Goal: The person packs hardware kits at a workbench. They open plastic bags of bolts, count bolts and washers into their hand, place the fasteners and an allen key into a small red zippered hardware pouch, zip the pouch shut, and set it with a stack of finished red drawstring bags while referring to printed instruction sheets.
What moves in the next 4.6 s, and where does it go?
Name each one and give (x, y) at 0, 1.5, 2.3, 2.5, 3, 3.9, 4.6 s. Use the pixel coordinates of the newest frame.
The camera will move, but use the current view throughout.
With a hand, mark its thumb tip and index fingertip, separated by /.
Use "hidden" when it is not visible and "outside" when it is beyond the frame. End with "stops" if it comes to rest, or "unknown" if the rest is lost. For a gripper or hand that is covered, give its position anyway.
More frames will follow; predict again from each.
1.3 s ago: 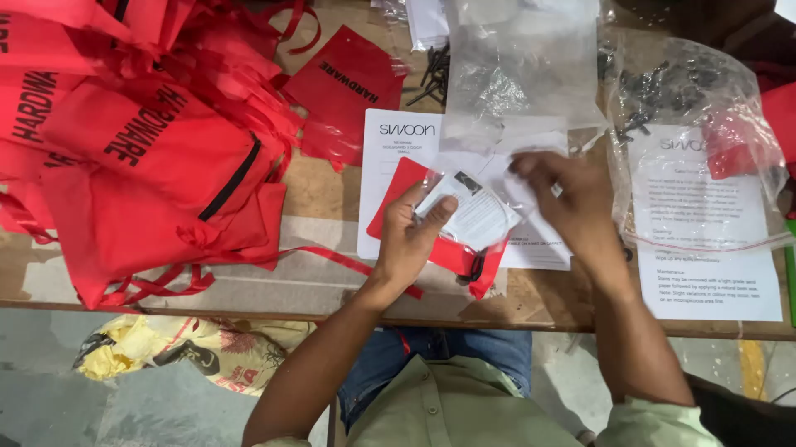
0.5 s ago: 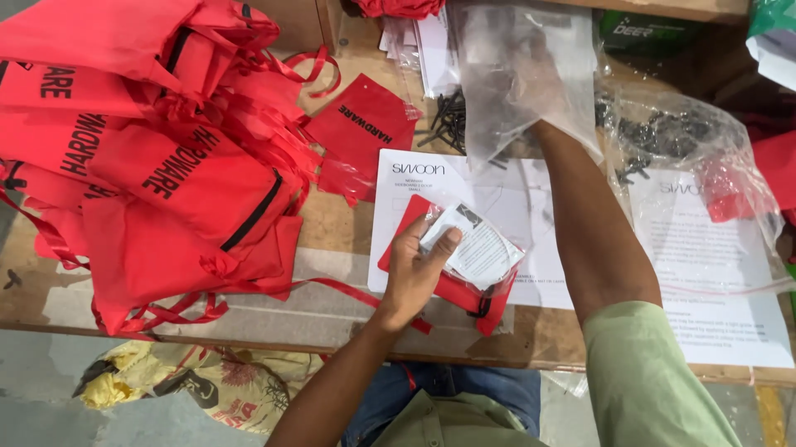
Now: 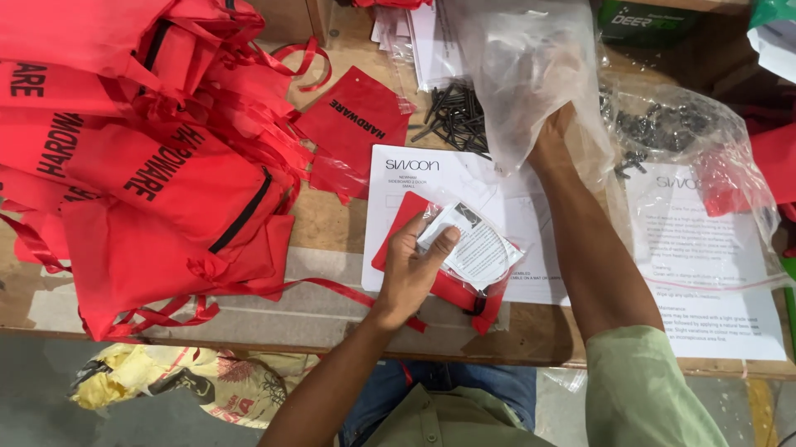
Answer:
small clear plastic hardware packet with white label: (470, 246) (484, 265) (486, 275) (496, 266) (477, 296) (490, 275) (560, 301)
large translucent plastic bag of packets: (529, 81) (538, 116) (538, 161) stops
left hand: (456, 231)/(461, 222) (473, 253)/(470, 239) (477, 263)/(473, 244) (464, 266)/(469, 249) (462, 271)/(466, 270) (484, 269)/(474, 228) (519, 291)/(497, 251)
right hand: (525, 90)/(523, 59) (595, 157)/(598, 161) (516, 247)/(519, 211) (543, 236)/(545, 202) (536, 298)/(493, 284) (491, 311)/(505, 261) (574, 310)/(560, 274)

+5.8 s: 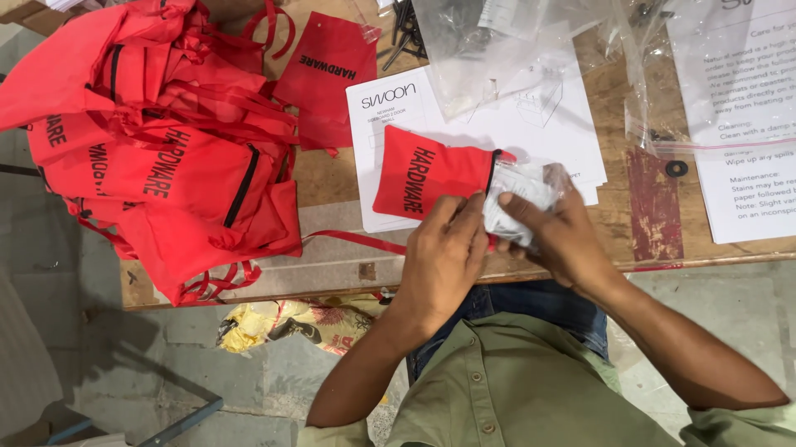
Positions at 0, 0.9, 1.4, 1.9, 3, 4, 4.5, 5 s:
small clear plastic hardware packet with white label: (522, 201) (511, 201) (499, 207) (485, 205) hidden hidden hidden hidden
red zippered hardware pouch: (435, 178) (432, 172) (435, 176) (444, 185) (381, 202) (398, 211) (394, 209) (394, 186)
assembly instruction sheet with diagrams: (479, 134) (479, 134) (479, 134) (479, 134) (479, 134) (515, 142) (541, 173) (591, 218)
left hand: (480, 228)/(482, 193) (492, 204)/(493, 174) (466, 217)/(472, 185) (455, 210)/(458, 180) (384, 204)/(379, 175) (358, 205)/(348, 183) (358, 200)/(345, 180) (522, 229)/(479, 116)
right hand: (503, 198)/(508, 186) (502, 223)/(499, 217) (486, 212)/(476, 241) (489, 226)/(471, 223) (433, 204)/(421, 190) (602, 173)/(625, 145) (662, 199)/(644, 185) (670, 442)/(699, 416)

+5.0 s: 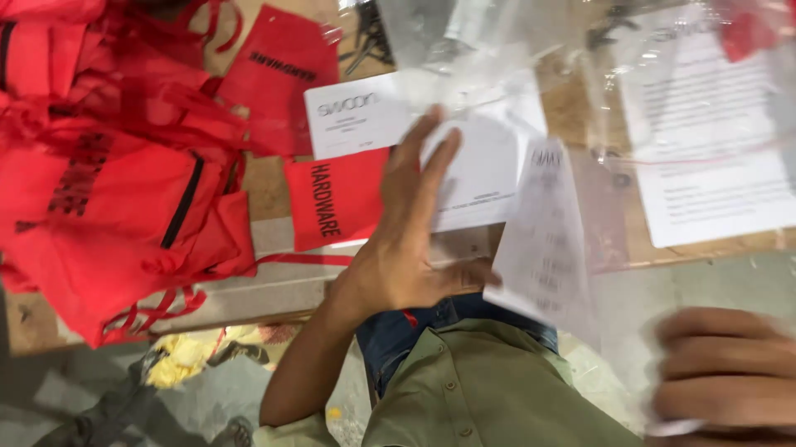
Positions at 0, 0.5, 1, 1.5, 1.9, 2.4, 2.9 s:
assembly instruction sheet with diagrams: (547, 242) (486, 261) (527, 259) (528, 260) (526, 271) (527, 265) (530, 263)
printed care instruction sheet: (703, 124) (703, 124) (707, 135) (714, 133) (710, 131) (718, 118) (733, 129)
left hand: (484, 254)/(444, 138) (450, 251)/(468, 217) (444, 228)/(471, 174) (447, 223)/(475, 174) (447, 225)/(477, 174) (448, 222)/(475, 172) (449, 220)/(473, 169)
right hand: outside/(656, 441) outside (766, 198)/outside (755, 201)/outside (756, 196)/outside (758, 188)/outside outside

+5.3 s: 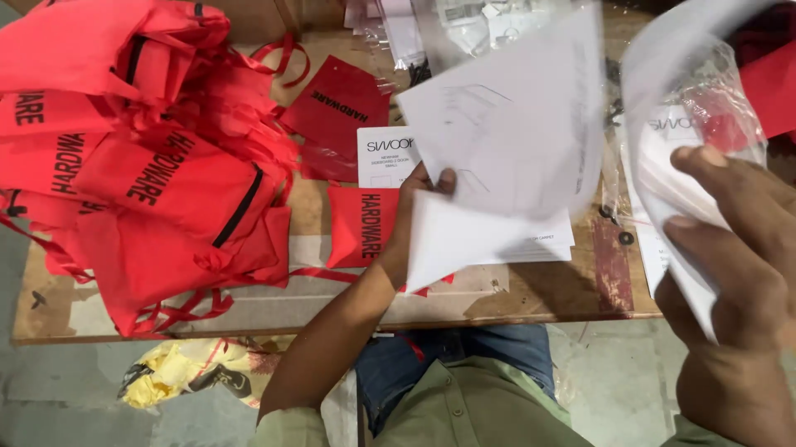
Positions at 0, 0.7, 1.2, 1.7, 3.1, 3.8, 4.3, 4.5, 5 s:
assembly instruction sheet with diagrams: (504, 149) (354, 244) (384, 183) (502, 120) (493, 120) (489, 120) (496, 104) (495, 53) outside
printed care instruction sheet: (678, 161) (406, 200) (391, 171) (515, 59) hidden hidden hidden hidden hidden
left hand: (451, 167)/(456, 148) (412, 163)/(450, 154) (418, 144)/(443, 126) (398, 116)/(379, 79) (365, 129)/(363, 118) (360, 127)/(363, 128) (354, 111)/(363, 115) (377, 79)/(388, 77) (438, 53)/(470, 49)
right hand: (650, 217)/(686, 219) (493, 329)/(504, 272) (458, 299)/(473, 217) (573, 145)/(581, 126) (570, 138)/(596, 116) (594, 133)/(594, 114) (618, 121)/(605, 114) (589, 92)/(590, 88) (452, 82)/(449, 29)

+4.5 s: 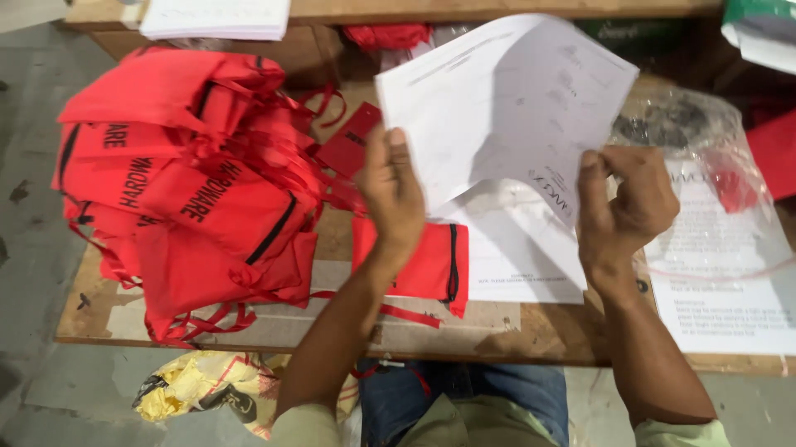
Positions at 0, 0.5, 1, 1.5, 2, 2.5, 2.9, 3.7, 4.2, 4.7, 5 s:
assembly instruction sheet with diagrams: (504, 118) (502, 69) (502, 122) (510, 147) (508, 176) (513, 172) (499, 181) (486, 202) (385, 175) (476, 149) (485, 121)
left hand: (401, 135)/(411, 134) (451, 118)/(479, 115) (430, 106)/(443, 121) (463, 122)/(427, 60) (477, 121)/(455, 64) (478, 125)/(460, 92) (453, 110)/(443, 95) (492, 169)/(496, 154) (283, 139)/(280, 149) (423, 143)/(426, 129) (405, 113)/(408, 131)
right hand: (588, 153)/(588, 150) (463, 141)/(460, 101) (528, 115)/(642, 28) (524, 130)/(616, 64) (560, 122)/(595, 124) (576, 113)/(603, 130) (560, 118)/(576, 108) (482, 180)/(494, 167) (477, 185)/(485, 175) (564, 101)/(577, 83) (525, 146)/(520, 144)

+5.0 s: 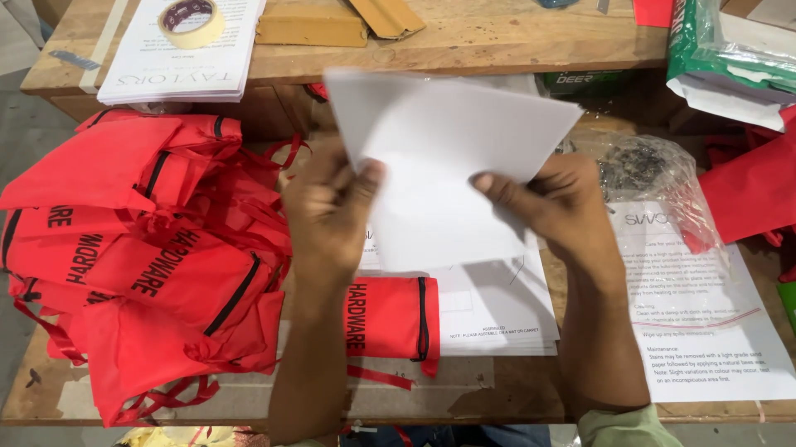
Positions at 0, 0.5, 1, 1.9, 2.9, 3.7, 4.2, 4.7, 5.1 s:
assembly instruction sheet with diagrams: (448, 168) (441, 162) (464, 195) (463, 205) (488, 213) (502, 214) (519, 221) (535, 207) (533, 208)
left hand: (369, 166)/(374, 180) (367, 178)/(384, 152) (444, 191)/(459, 167) (452, 194)/(454, 167) (472, 218)/(476, 193) (463, 239)/(442, 227) (463, 259)/(453, 236) (479, 228)/(465, 214) (479, 231)/(475, 213)
right hand: (489, 188)/(484, 186) (567, 134)/(573, 86) (488, 204)/(487, 194) (484, 191)/(504, 157) (485, 194)/(496, 183) (544, 182)/(564, 186) (591, 175)/(596, 186) (602, 187)/(605, 189) (580, 186)/(590, 193)

